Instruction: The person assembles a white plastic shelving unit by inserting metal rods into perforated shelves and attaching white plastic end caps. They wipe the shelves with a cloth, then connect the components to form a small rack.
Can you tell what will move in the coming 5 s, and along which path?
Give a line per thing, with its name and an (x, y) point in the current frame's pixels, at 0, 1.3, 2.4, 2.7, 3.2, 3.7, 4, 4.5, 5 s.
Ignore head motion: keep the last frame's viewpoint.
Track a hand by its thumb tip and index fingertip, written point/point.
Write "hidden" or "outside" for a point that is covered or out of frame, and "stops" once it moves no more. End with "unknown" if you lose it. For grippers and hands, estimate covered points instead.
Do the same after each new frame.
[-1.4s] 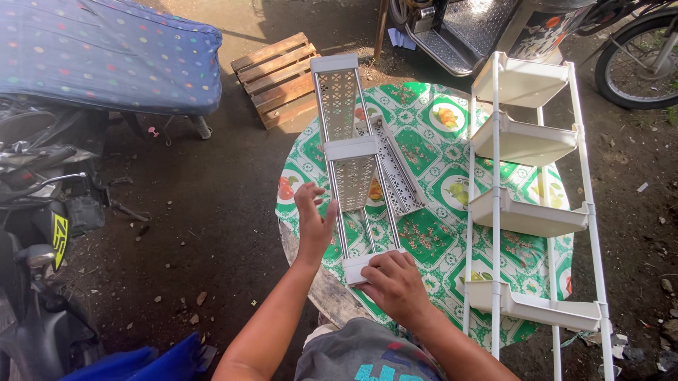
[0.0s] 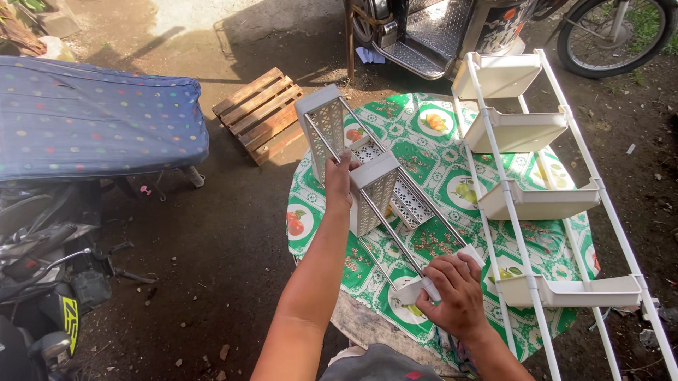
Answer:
small white perforated rack with metal rods: (373, 188) (372, 185) (359, 193) (353, 191) (358, 196) (355, 214) (355, 210) (354, 208) (362, 211)
left hand: (346, 153)/(346, 156) (343, 161)/(344, 163) (334, 181)/(337, 185) (324, 179)/(330, 183) (321, 176)/(326, 177) (331, 144)/(306, 141) (314, 143)/(319, 145) (306, 126)/(316, 137) (310, 131)/(319, 141)
right hand: (422, 289)/(425, 272) (441, 291)/(448, 270) (627, 234)/(592, 212) (515, 192)/(500, 182) (454, 229)/(457, 229) (416, 289)/(424, 279) (425, 285)/(430, 274) (426, 287)/(425, 266) (421, 301)/(425, 284)

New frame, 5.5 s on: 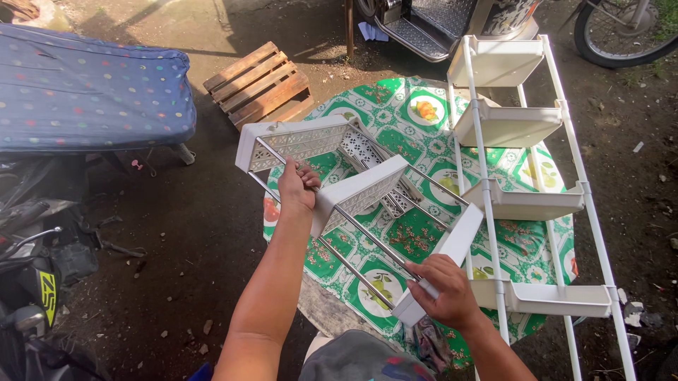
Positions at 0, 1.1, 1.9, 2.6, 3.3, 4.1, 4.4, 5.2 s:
small white perforated rack with metal rods: (358, 196) (342, 201) (325, 239) (340, 232) (331, 220) (337, 196) (341, 199) (344, 214)
left hand: (287, 157)/(296, 166) (267, 169)/(272, 182) (255, 187)/(258, 204) (249, 199)/(254, 218) (297, 150)/(297, 156) (275, 159)/(287, 163) (282, 154)/(287, 169) (276, 146)/(280, 165)
right hand: (409, 282)/(408, 265) (394, 288)/(401, 282) (402, 305)/(404, 292) (425, 327)/(429, 316) (441, 246)/(436, 242) (389, 296)/(396, 282) (398, 291)/(414, 297) (387, 338)/(420, 347)

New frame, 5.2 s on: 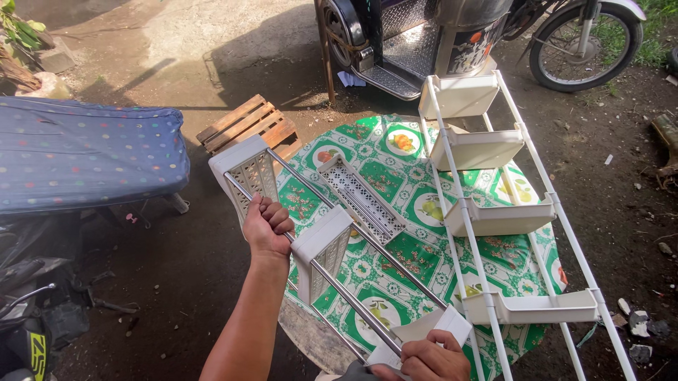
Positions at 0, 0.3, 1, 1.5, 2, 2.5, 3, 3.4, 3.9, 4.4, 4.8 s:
small white perforated rack with metal rods: (323, 250) (318, 240) (309, 248) (311, 254) (326, 246) (338, 244) (312, 253) (316, 237) (320, 233) (320, 246) (318, 250)
left hand: (255, 194)/(260, 211) (244, 203)/(250, 217) (255, 176)/(241, 172) (266, 186)/(271, 196) (256, 196)/(257, 213) (262, 206)/(261, 221) (262, 185)/(268, 188) (229, 227)/(236, 225) (262, 197)/(267, 200) (267, 207)/(268, 219) (259, 218)/(263, 231)
right hand: (376, 368)/(409, 373) (391, 334)/(423, 328) (408, 284)/(419, 260) (399, 310)/(402, 303) (415, 335)/(411, 340) (405, 332)/(413, 342) (435, 264)/(416, 284) (416, 270)/(419, 266) (374, 326)/(382, 310) (391, 319)/(396, 315) (400, 321)/(406, 314)

